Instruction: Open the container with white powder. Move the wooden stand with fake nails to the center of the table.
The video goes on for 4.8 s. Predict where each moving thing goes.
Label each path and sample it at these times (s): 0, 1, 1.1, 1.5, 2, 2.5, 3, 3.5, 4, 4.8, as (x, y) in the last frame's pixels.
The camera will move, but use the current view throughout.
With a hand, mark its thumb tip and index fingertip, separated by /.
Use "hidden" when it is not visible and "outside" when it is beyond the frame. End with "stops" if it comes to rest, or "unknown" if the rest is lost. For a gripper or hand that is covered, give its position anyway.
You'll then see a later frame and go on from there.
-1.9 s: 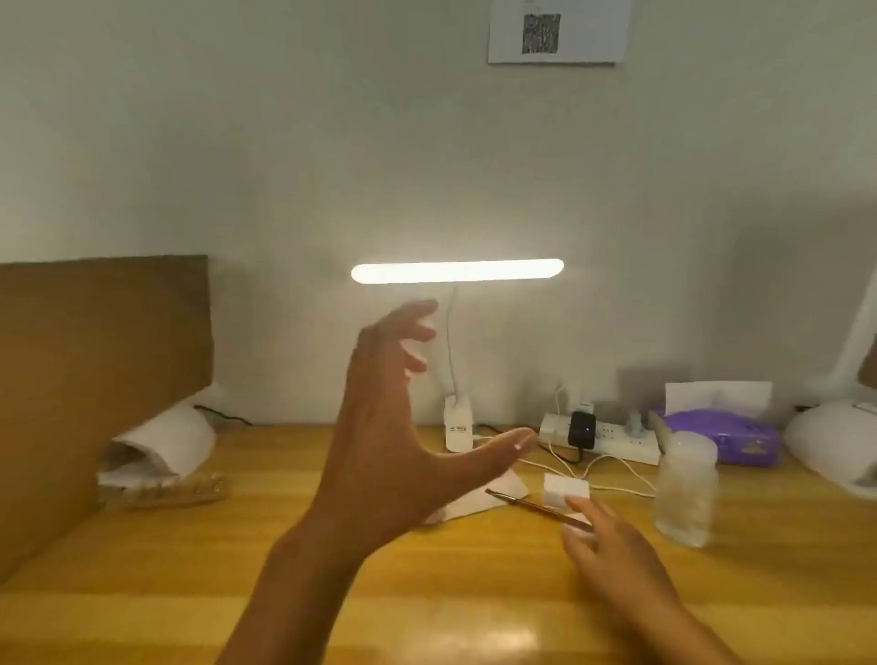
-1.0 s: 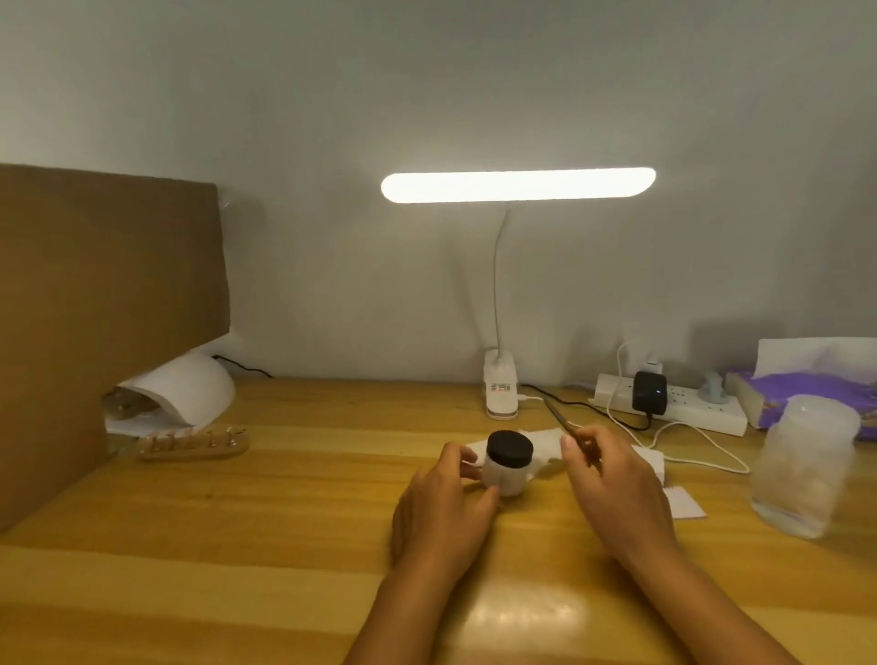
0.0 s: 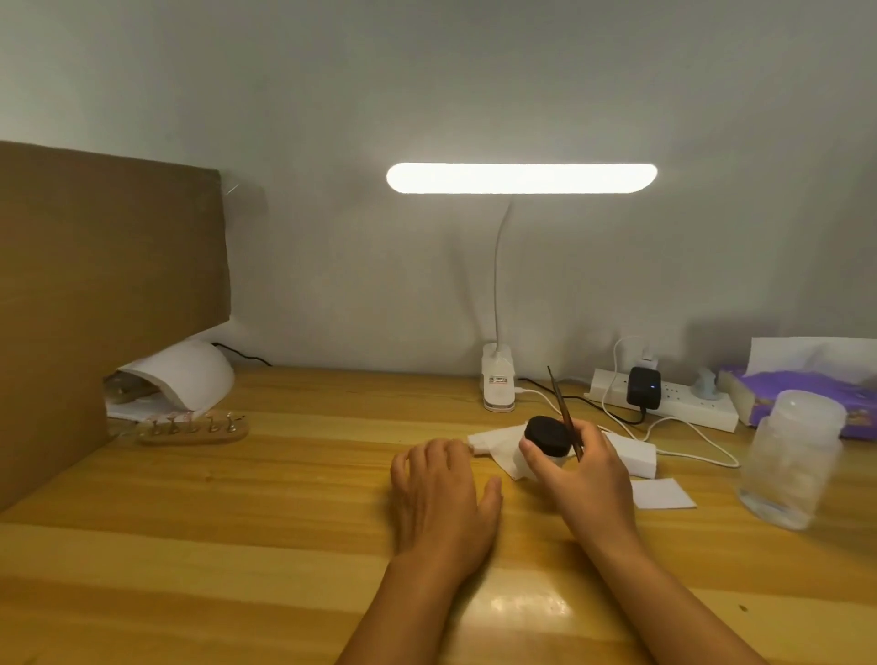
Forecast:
small translucent powder jar: (540, 466) (489, 462) (470, 456) (469, 444) stops
black jar lid: (548, 435) (547, 432) (558, 441) (553, 447) (560, 460) (552, 460) stops
copper nail brush: (566, 414) (565, 415) (584, 416) (576, 435) (575, 435) (577, 424) (600, 411) (621, 436) (609, 466) (581, 474)
wooden stand with fake nails: (192, 429) (192, 429) (192, 429) (192, 429) (192, 429) (195, 432) (282, 483) (521, 515) (515, 504) (514, 503)
pink fake nail on metal holder: (153, 424) (153, 424) (153, 424) (153, 424) (153, 424) (153, 426) (232, 481) (476, 502) (469, 489) (469, 489)
left hand: (498, 466)/(471, 447) (504, 474)/(479, 438) (487, 461)/(459, 432) (455, 452)/(431, 432) (294, 450)/(241, 437) (192, 442)/(140, 415) (271, 500)/(258, 475) (513, 523)/(491, 486) (501, 515)/(486, 473) (498, 514)/(488, 474)
right hand: (521, 441)/(556, 418) (542, 433)/(545, 421) (546, 432)/(559, 423) (541, 453)/(568, 454) (546, 466)/(567, 432) (537, 436)/(565, 425) (582, 409)/(593, 423) (618, 462)/(621, 439) (578, 470)/(588, 450) (554, 496)/(565, 460)

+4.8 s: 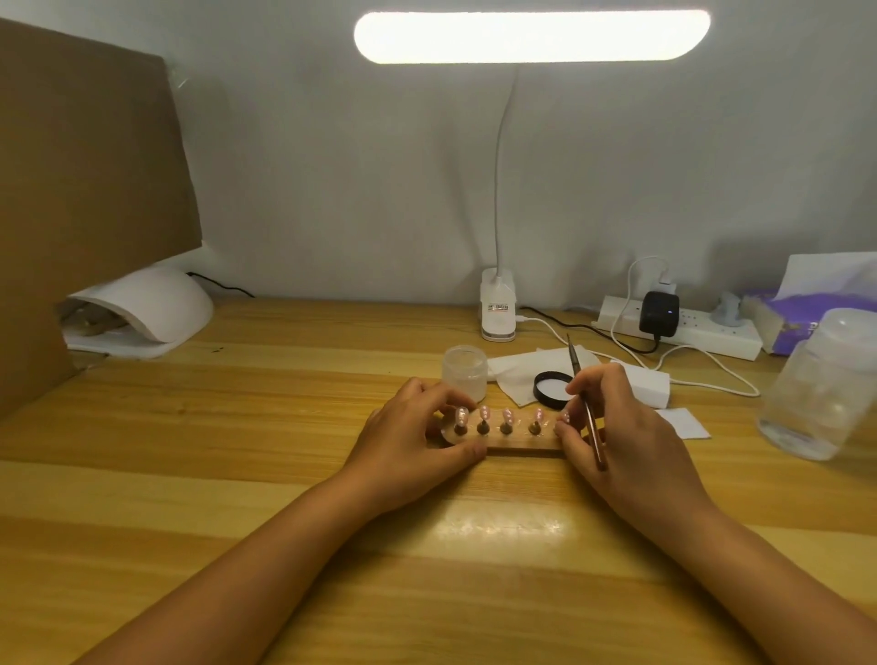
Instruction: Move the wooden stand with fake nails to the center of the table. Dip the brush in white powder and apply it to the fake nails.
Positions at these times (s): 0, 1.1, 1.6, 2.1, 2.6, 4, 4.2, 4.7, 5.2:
small translucent powder jar: (465, 372) (465, 372) (467, 377) (435, 364) (418, 366) (481, 435) stops
copper nail brush: (586, 404) (584, 400) (565, 398) (576, 388) (605, 383) (557, 456) (552, 456) (552, 453) (556, 446)
pink fake nail on metal holder: (460, 421) (468, 420) (463, 417) (468, 414) (477, 407) stops
left hand: (493, 447)/(482, 405) (451, 414)/(451, 392) (472, 400)/(450, 338) (457, 375)/(420, 354) (446, 373)/(402, 348) (516, 471)/(477, 395) (517, 473)/(481, 395) (520, 464)/(482, 395) (524, 461)/(483, 396)
right hand: (554, 427)/(569, 389) (529, 445)/(569, 390) (514, 460)/(547, 397) (521, 448)/(555, 387) (600, 383)/(598, 366) (511, 446)/(519, 444) (508, 447)/(515, 444) (509, 442)/(517, 437) (512, 440)/(520, 429)

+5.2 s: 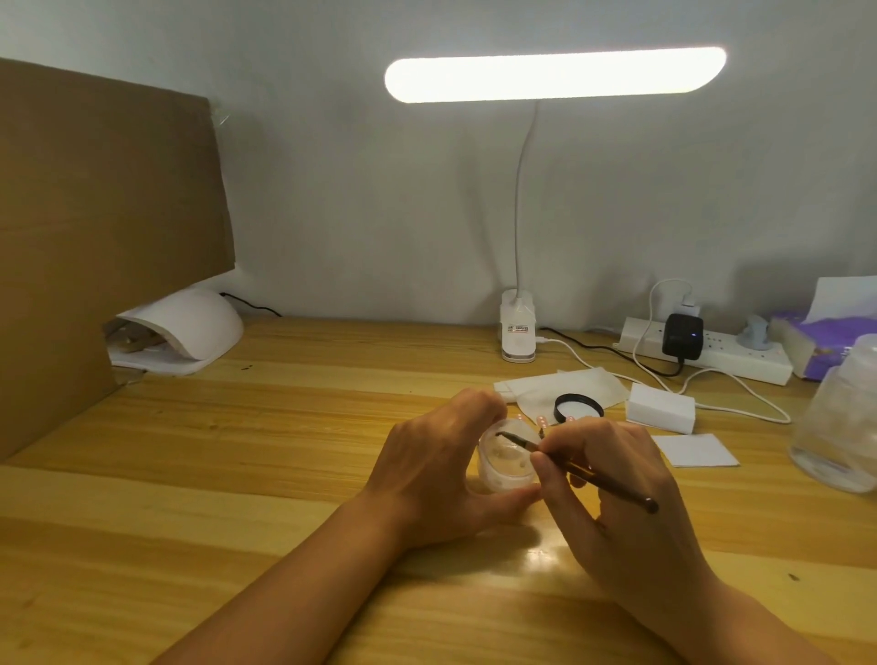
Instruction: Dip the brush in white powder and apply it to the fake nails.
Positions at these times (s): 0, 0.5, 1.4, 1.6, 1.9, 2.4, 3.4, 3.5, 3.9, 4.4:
small translucent powder jar: (508, 457) (457, 401) (419, 394) stops
copper nail brush: (578, 470) (606, 483) (616, 433) (617, 433) (617, 432) (613, 427) (646, 464) (641, 466) (628, 472) (632, 474)
pink fake nail on metal holder: (498, 428) (498, 428) (498, 428) (498, 428) (497, 427) (508, 436) (514, 464) (508, 462) (512, 468) (515, 466)
left hand: (546, 484)/(505, 418) (503, 420)/(443, 369) (445, 404)/(391, 364) (464, 401)/(448, 382) (503, 434)/(498, 418) (511, 438)/(513, 437) (522, 472)/(522, 466) (518, 467)/(518, 463) (520, 477)/(520, 471) (519, 476)/(524, 468)
right hand: (535, 463)/(542, 452) (559, 453)/(550, 431) (564, 450)/(594, 395) (566, 448)/(596, 395) (577, 452)/(600, 392) (570, 451)/(596, 388) (560, 436)/(571, 452) (555, 438)/(566, 454) (540, 440)/(555, 457) (540, 451)/(555, 464)

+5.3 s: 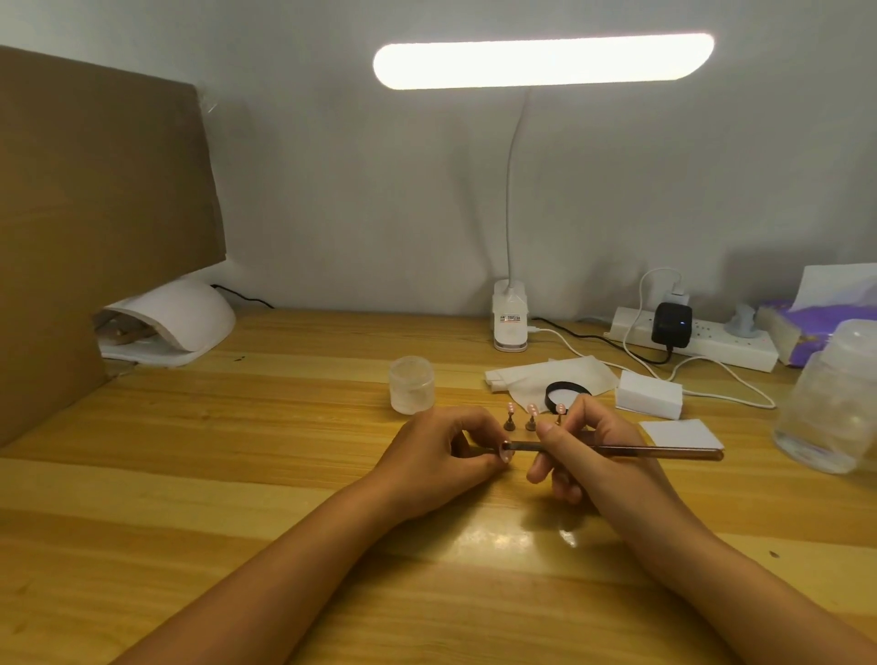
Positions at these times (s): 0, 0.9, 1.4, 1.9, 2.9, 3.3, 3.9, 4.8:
small translucent powder jar: (411, 385) (411, 385) (411, 385) (411, 385) (411, 385) (411, 385) (411, 385) (432, 376)
copper nail brush: (615, 450) (624, 456) (614, 467) (613, 466) (615, 466) (635, 460) (628, 450) (572, 445)
pink fake nail on metal holder: (504, 450) (505, 451) (506, 449) (507, 450) (502, 449) (473, 421) (455, 422) (456, 422)
left hand: (509, 459)/(512, 450) (509, 459)/(516, 453) (506, 460)/(514, 449) (505, 460)/(513, 449) (507, 458)/(511, 449) (476, 426)/(480, 420) (460, 423)/(459, 415) (453, 407)/(408, 346)
right hand: (536, 417)/(548, 442) (537, 426)/(553, 427) (525, 456)/(539, 453) (524, 445)/(536, 445) (524, 442)/(536, 445) (547, 409)/(556, 415) (557, 424)/(554, 416) (538, 434)/(542, 409)

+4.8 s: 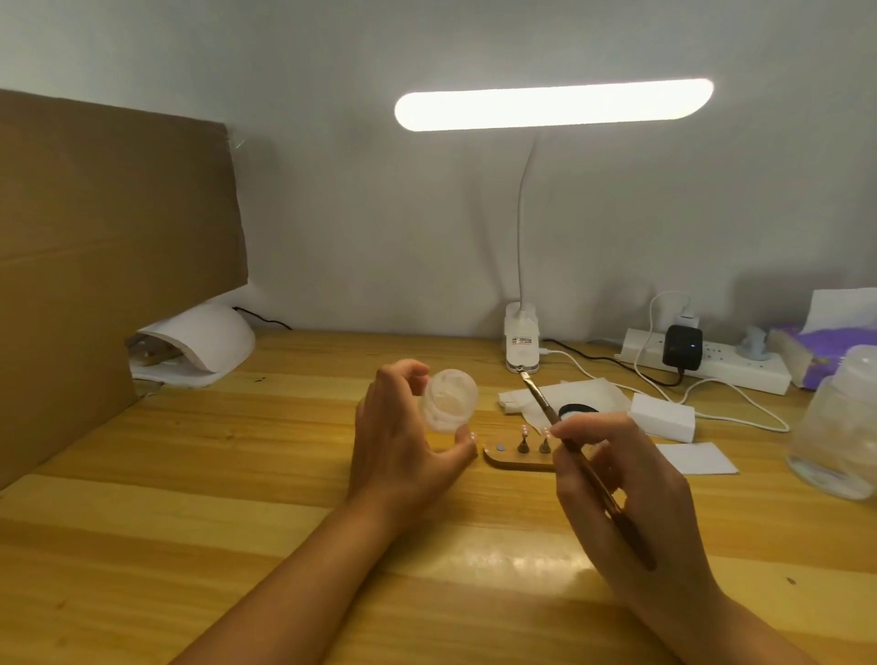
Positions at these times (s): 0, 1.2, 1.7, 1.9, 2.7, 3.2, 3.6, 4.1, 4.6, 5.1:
small translucent powder jar: (449, 400) (452, 392) (416, 402) stops
copper nail brush: (586, 469) (585, 473) (604, 465) (613, 466) (657, 473) (646, 472) (641, 476) (649, 471) stops
pink fake nail on metal holder: (473, 441) (473, 441) (473, 441) (473, 441) (536, 478) (530, 476) (532, 476) (523, 474) stops
left hand: (468, 429)/(424, 370) (481, 414)/(428, 364) (425, 409)/(385, 383) (427, 405)/(389, 377) (542, 478)/(540, 477) (533, 482)/(535, 478) (531, 482)/(531, 474) stops
right hand: (553, 457)/(556, 433) (550, 464)/(552, 435) (557, 442)/(549, 443) (561, 446)/(553, 450) (569, 437)/(575, 453) (560, 438)/(574, 451) (555, 460)/(568, 465) (560, 431)/(566, 442) (554, 439)/(570, 463) (560, 453)/(572, 469)

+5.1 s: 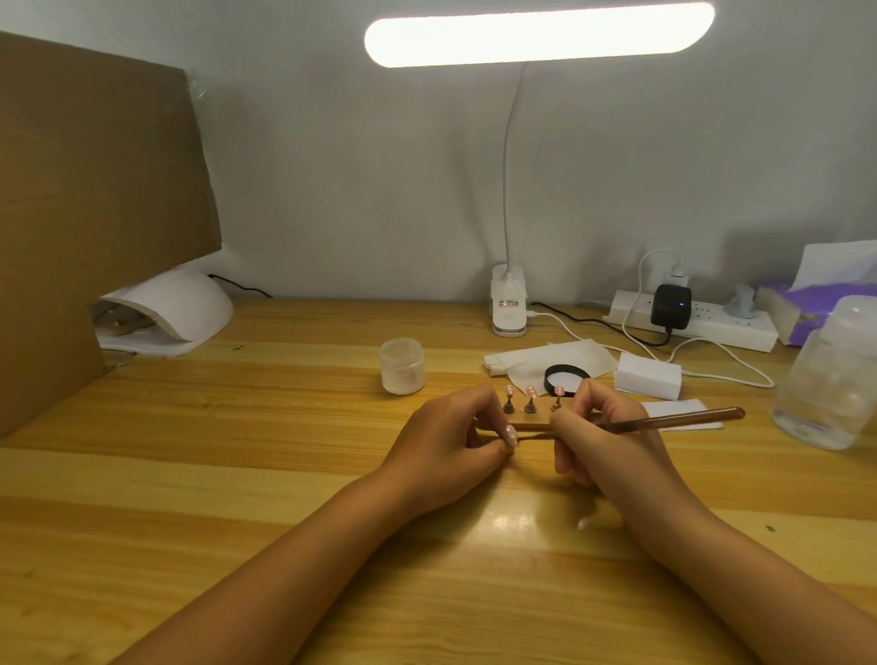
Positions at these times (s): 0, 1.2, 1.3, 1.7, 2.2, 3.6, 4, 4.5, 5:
copper nail brush: (630, 425) (640, 423) (635, 422) (624, 426) (630, 424) (642, 423) (623, 442) (637, 435) (645, 435)
pink fake nail on metal holder: (508, 436) (511, 429) (512, 430) (515, 432) (513, 432) (510, 431) (507, 434) (510, 434) (478, 402)
left hand: (513, 443)/(511, 438) (513, 439)/(516, 430) (513, 442)/(517, 434) (513, 445)/(516, 435) (512, 444)/(512, 434) (513, 439)/(515, 431) (513, 439)/(516, 431) (514, 440)/(518, 435) (481, 405)/(481, 400)
right hand: (545, 412)/(557, 427) (545, 400)/(558, 417) (544, 396)/(561, 419) (535, 405)/(551, 425) (539, 397)/(555, 419) (545, 397)/(560, 409) (525, 412)/(542, 421) (540, 415)/(551, 428) (547, 391)/(555, 407)

